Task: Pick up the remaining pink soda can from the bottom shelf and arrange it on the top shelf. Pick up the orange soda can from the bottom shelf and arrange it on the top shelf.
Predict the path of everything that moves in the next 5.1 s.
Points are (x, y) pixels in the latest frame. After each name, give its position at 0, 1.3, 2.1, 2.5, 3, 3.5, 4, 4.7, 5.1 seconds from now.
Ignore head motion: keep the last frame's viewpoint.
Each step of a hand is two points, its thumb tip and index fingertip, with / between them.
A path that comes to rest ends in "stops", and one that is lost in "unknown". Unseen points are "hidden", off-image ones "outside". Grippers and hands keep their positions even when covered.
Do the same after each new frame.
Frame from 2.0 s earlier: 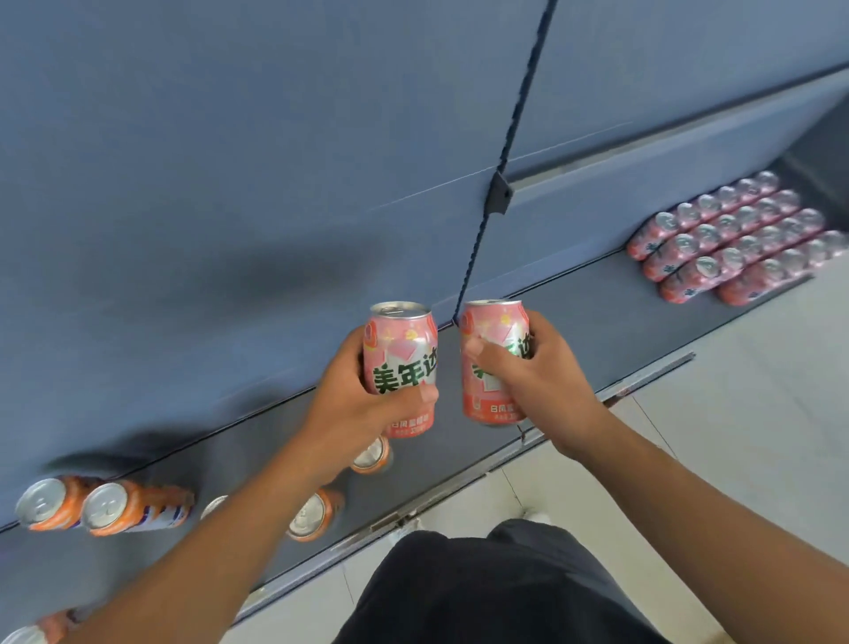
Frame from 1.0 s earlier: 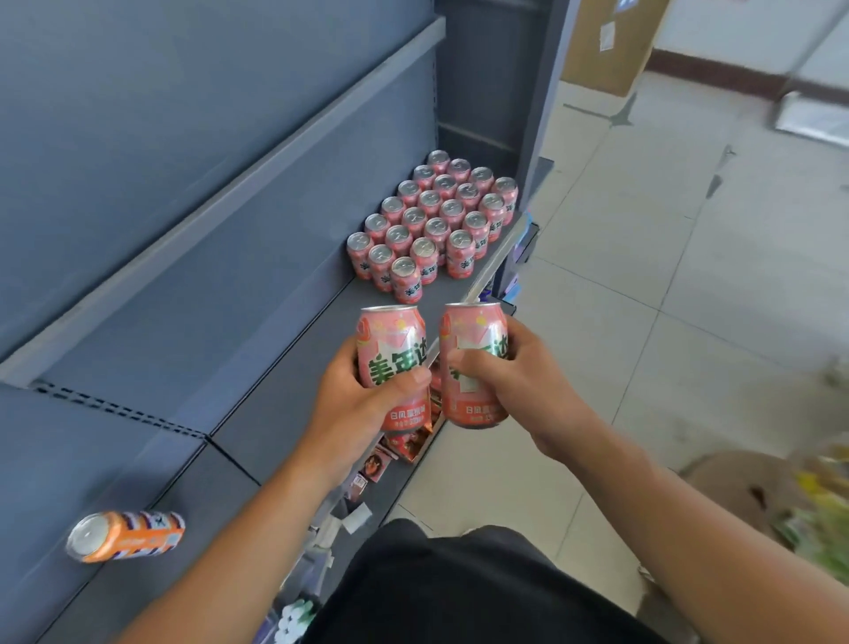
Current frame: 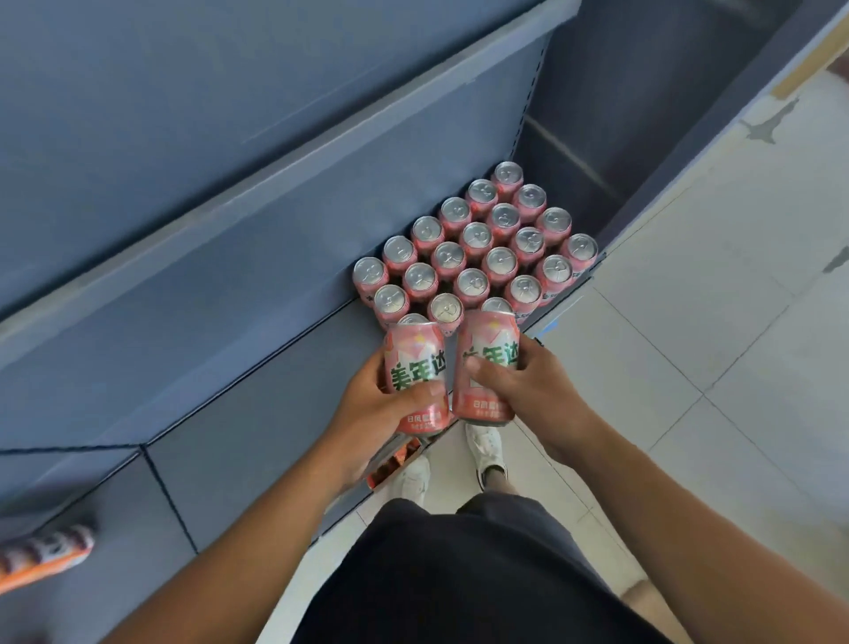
pink soda can: (417, 377) (431, 369) (445, 360) stops
pink soda can: (487, 367) (460, 341) hidden hidden (474, 334) stops
left hand: (443, 392)/(424, 356) (454, 377)/(421, 355) (444, 391)/(417, 361) (377, 445)/(339, 420) outside outside outside outside outside
right hand: (466, 362)/(471, 345) (472, 357)/(459, 318) (466, 354)/(444, 336) (417, 394)/(390, 372) outside/(168, 630) outside outside outside outside

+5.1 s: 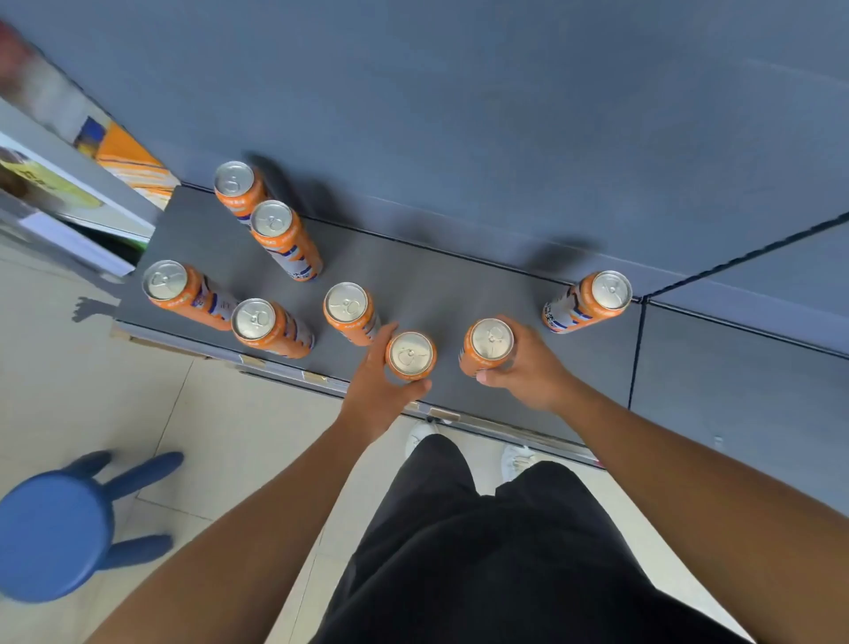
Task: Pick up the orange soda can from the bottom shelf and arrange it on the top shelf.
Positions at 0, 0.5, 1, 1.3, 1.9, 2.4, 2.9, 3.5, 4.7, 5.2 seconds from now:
tall orange soda can: (410, 357) (412, 369) (486, 391) (551, 422) outside outside outside outside outside outside
tall orange soda can: (486, 347) (515, 368) (576, 402) (655, 455) outside outside outside outside outside outside
left hand: (430, 385)/(410, 334) (437, 376)/(423, 340) (539, 400)/(522, 360) (641, 472)/(619, 403) outside outside outside outside outside outside
right hand: (476, 386)/(482, 333) (501, 356)/(522, 328) (579, 373)/(560, 379) (671, 443)/(683, 431) outside outside outside outside outside outside

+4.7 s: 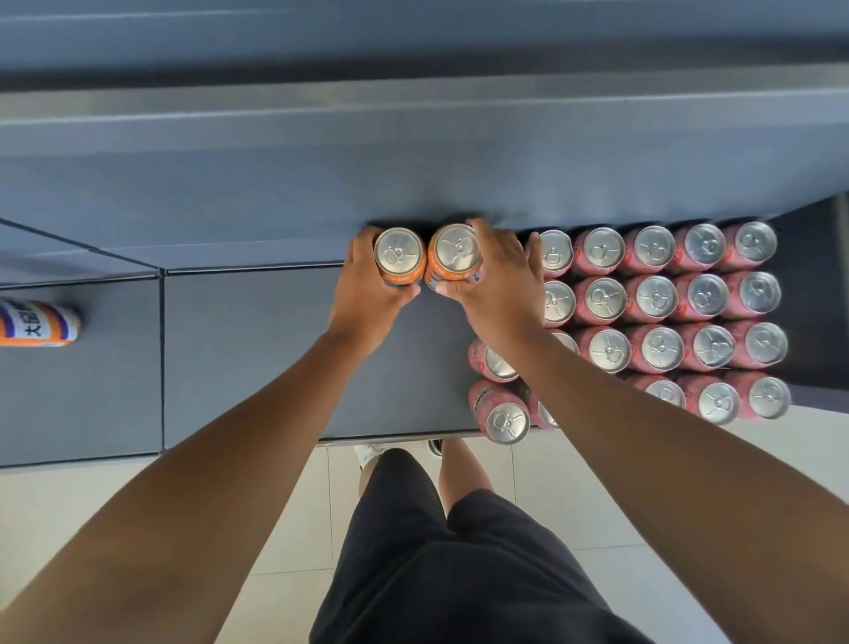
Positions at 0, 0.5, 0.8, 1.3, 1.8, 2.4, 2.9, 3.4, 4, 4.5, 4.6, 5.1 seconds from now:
tall orange soda can: (37, 323) (37, 323) (37, 323) (37, 323) (37, 323) (37, 323) (37, 323) (37, 323) (27, 309) outside outside outside
left hand: (422, 286)/(390, 243) (416, 290)/(378, 247) (387, 303)/(364, 253) (275, 369)/(234, 313) outside outside outside outside outside outside outside outside
right hand: (436, 282)/(469, 228) (448, 279)/(482, 228) (441, 297)/(453, 256) (333, 339)/(330, 284) outside outside outside outside outside outside outside outside

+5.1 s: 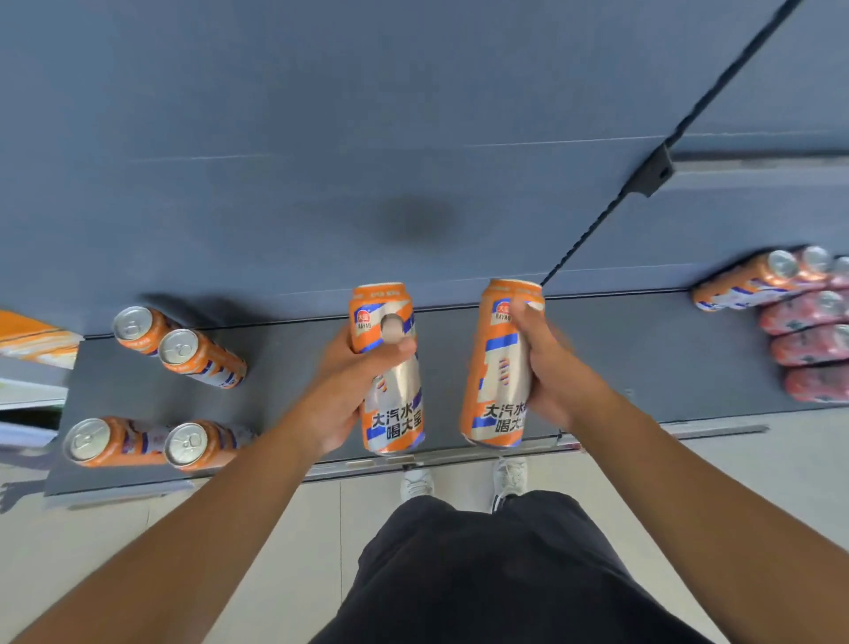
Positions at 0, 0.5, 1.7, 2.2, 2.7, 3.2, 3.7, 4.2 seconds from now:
tall orange soda can: (386, 368) (559, 376) outside outside outside outside (843, 288) (844, 290)
tall orange soda can: (501, 361) (662, 394) outside outside outside outside outside outside
left hand: (417, 349)/(407, 334) (604, 390)/(588, 333) outside outside outside (832, 318)/(817, 280) (809, 324)/(799, 279) (803, 324)/(781, 286)
right hand: (503, 305)/(481, 322) (646, 372)/(668, 338) outside outside outside outside (822, 311)/(828, 276) (828, 317)/(835, 276)

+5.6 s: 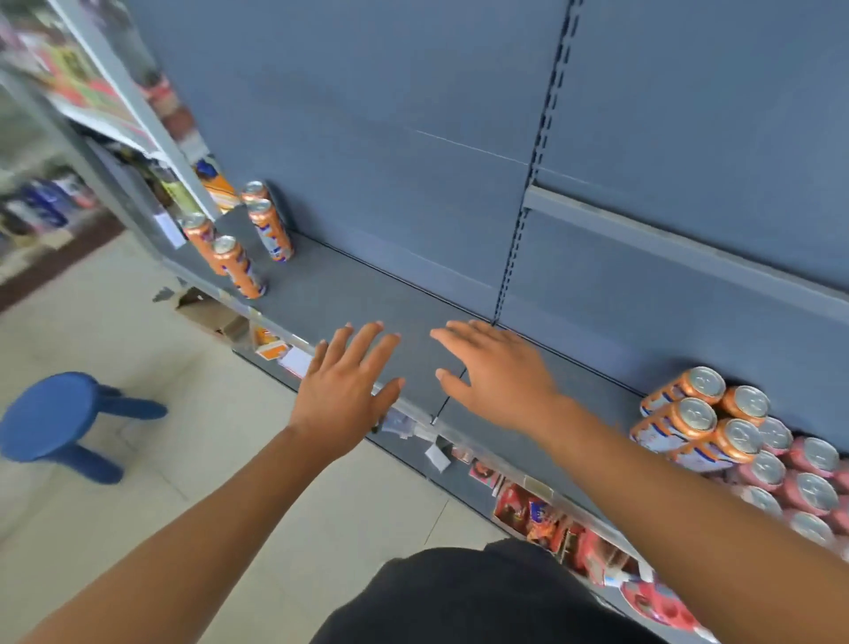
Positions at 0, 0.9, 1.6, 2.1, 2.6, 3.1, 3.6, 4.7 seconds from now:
tall orange soda can: (204, 243) (204, 243) (204, 243) (204, 243) (208, 239) (208, 234) (186, 205) (206, 198)
tall orange soda can: (240, 267) (240, 267) (240, 267) (240, 267) (245, 262) (247, 264) (238, 241) (256, 231)
left hand: (399, 379)/(389, 342) (186, 329)/(168, 303) (172, 245)/(160, 234) (169, 243)/(166, 226) (198, 242)/(200, 224) (198, 237)/(209, 221) (173, 177)/(193, 185) (184, 178)/(220, 182)
right hand: (440, 366)/(435, 325) (228, 284)/(229, 262) (242, 228)/(249, 216) (216, 261)/(247, 248) (207, 240)/(244, 249) (219, 246)/(249, 242) (223, 194)/(245, 219) (227, 189)/(244, 207)

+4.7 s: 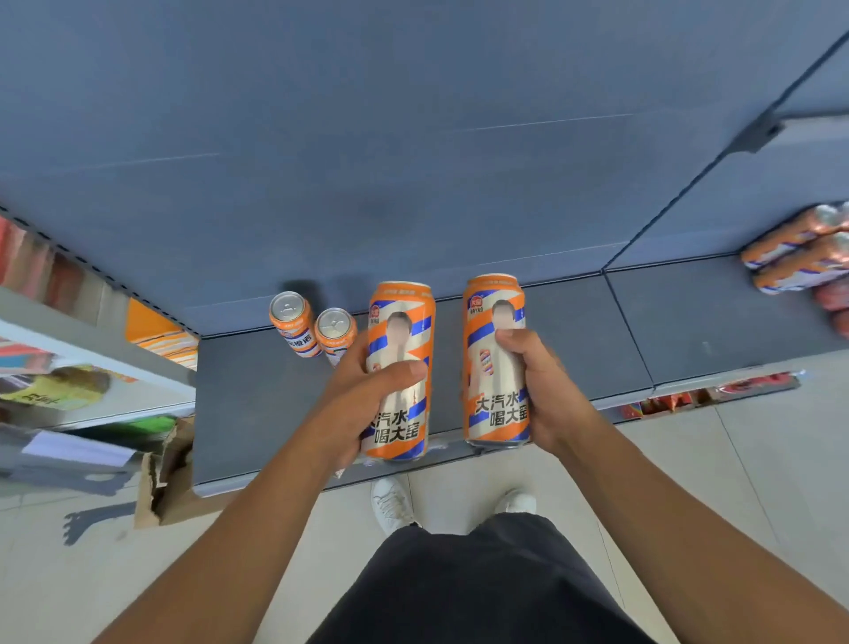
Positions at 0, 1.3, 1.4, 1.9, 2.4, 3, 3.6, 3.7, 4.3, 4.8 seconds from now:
tall orange soda can: (398, 370) outside outside outside outside outside outside outside (823, 291) (824, 290)
tall orange soda can: (495, 360) outside outside outside outside outside outside outside outside outside
left hand: (425, 372)/(410, 334) outside outside outside outside outside outside outside outside/(843, 266) outside/(842, 267)
right hand: (491, 337)/(472, 342) outside outside outside outside outside outside outside outside outside

